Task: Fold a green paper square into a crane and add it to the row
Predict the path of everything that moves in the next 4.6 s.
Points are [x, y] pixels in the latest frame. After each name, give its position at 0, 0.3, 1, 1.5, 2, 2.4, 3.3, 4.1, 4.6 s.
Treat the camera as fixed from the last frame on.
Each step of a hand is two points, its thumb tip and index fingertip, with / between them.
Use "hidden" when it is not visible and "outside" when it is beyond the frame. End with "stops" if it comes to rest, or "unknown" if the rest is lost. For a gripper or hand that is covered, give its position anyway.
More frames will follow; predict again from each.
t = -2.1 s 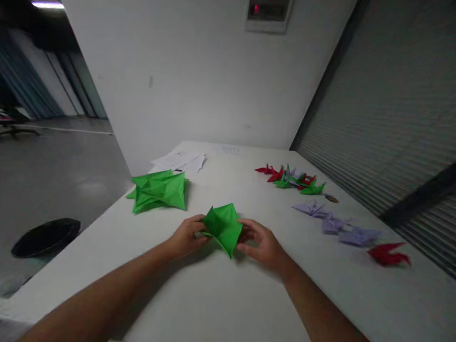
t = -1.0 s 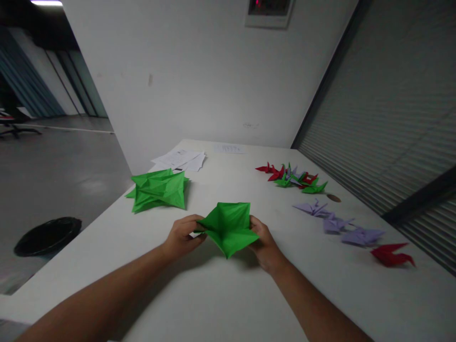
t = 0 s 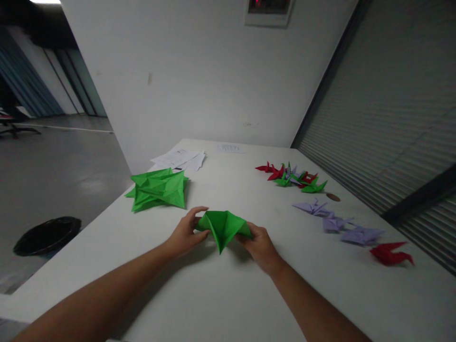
green origami paper: [223, 228] [221, 234] [222, 247] [222, 249] [222, 241] [220, 244] [227, 233] [224, 240] [224, 241]
left hand: [210, 232]/[209, 214] [213, 238]/[208, 239] [225, 251]/[227, 248] [226, 244]/[220, 243] [222, 236]/[218, 229] [219, 227]/[212, 226] [214, 234]/[207, 232] [221, 257]/[231, 243] [216, 254]/[227, 247]
right hand: [233, 235]/[233, 236] [229, 238]/[231, 244] [224, 238]/[230, 248] [226, 240]/[234, 244] [229, 230]/[235, 223] [225, 235]/[230, 230] [238, 225]/[244, 221] [232, 237]/[221, 227] [239, 238]/[223, 227]

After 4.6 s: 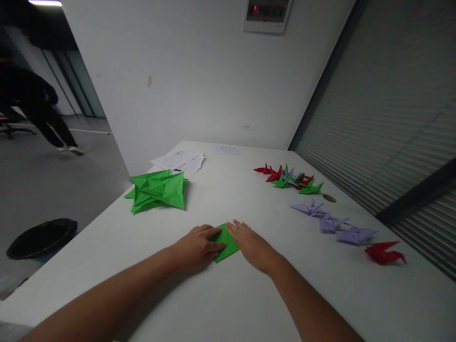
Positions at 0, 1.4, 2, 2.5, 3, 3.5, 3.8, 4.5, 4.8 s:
green origami paper: [224, 242] [225, 235] [225, 235] [226, 233] [227, 236] [224, 234] [222, 235] [226, 227] [227, 236]
left hand: [216, 254]/[227, 248] [218, 255]/[225, 235] [218, 255]/[225, 235] [218, 254]/[223, 227] [213, 230]/[217, 220] [214, 220]/[214, 214] [215, 221]/[215, 218] [219, 230]/[214, 229] [220, 233]/[216, 233]
right hand: [238, 239]/[222, 228] [241, 241]/[232, 231] [239, 239]/[233, 229] [240, 232]/[235, 227] [239, 229]/[235, 224] [222, 254]/[216, 227] [219, 264]/[209, 236] [231, 238]/[226, 226] [231, 233]/[229, 227]

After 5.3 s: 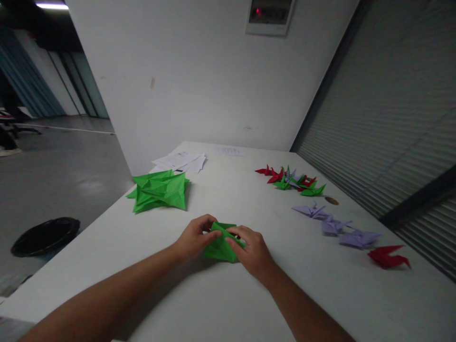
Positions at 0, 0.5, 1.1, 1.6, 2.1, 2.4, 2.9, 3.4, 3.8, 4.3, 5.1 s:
green origami paper: [223, 242] [224, 249] [228, 241] [230, 241] [229, 240] [229, 240] [229, 239] [231, 238] [232, 240] stops
left hand: [223, 233]/[218, 229] [223, 239]/[219, 223] [215, 238]/[222, 234] [222, 260]/[231, 251] [219, 259]/[231, 248] [214, 258]/[226, 247] [214, 260]/[223, 249] [221, 268]/[230, 248] [221, 267]/[232, 250] [219, 268]/[230, 256] [218, 269]/[230, 261]
right hand: [228, 237]/[224, 235] [231, 235]/[231, 229] [237, 231]/[239, 230] [240, 232]/[232, 227] [232, 249]/[226, 228] [235, 253]/[231, 227] [236, 253]/[232, 226] [246, 250]/[237, 225] [248, 239]/[236, 235] [240, 241]/[238, 244] [245, 252]/[240, 252]

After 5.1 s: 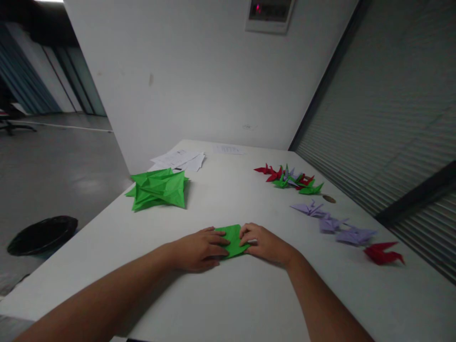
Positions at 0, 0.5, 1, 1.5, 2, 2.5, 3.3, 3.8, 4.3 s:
left hand: [218, 266]/[230, 258] [216, 267]/[227, 259] [217, 267]/[232, 251] [216, 268]/[229, 260] [218, 269]/[223, 270] [221, 268]/[231, 255] [219, 255]/[223, 240] [219, 263]/[228, 244] [217, 268]/[228, 250]
right hand: [244, 249]/[239, 249] [239, 237]/[240, 242] [237, 236]/[240, 237] [239, 234]/[243, 235] [238, 234]/[243, 234] [239, 233]/[245, 233] [233, 249]/[228, 241] [234, 241]/[230, 233] [237, 235]/[235, 221]

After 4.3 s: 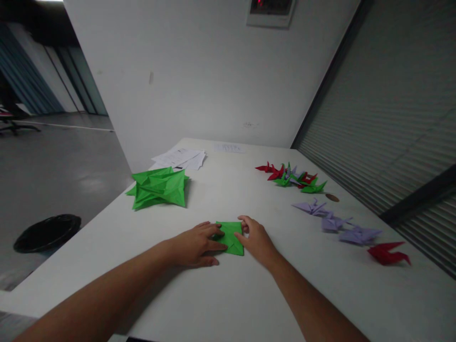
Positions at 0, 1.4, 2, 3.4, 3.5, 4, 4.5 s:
right hand: [238, 234]/[236, 220] [234, 243]/[222, 237] [233, 245]/[222, 241] [242, 251]/[226, 243] [242, 251]/[227, 244] [244, 251]/[228, 246] [250, 249]/[237, 247]

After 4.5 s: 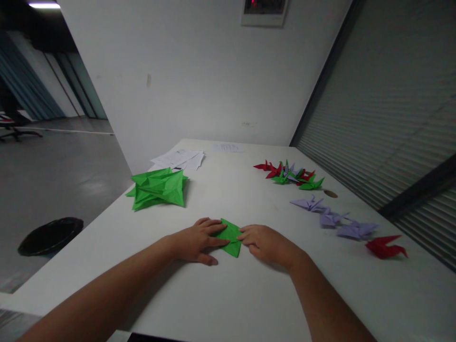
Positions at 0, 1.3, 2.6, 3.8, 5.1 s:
left hand: [216, 268]/[230, 243] [220, 247]/[219, 243] [214, 232]/[220, 227] [223, 268]/[233, 254] [217, 272]/[225, 265]
right hand: [247, 245]/[235, 244] [238, 248]/[227, 243] [233, 233]/[235, 225] [245, 241]/[237, 243] [235, 236]/[239, 237]

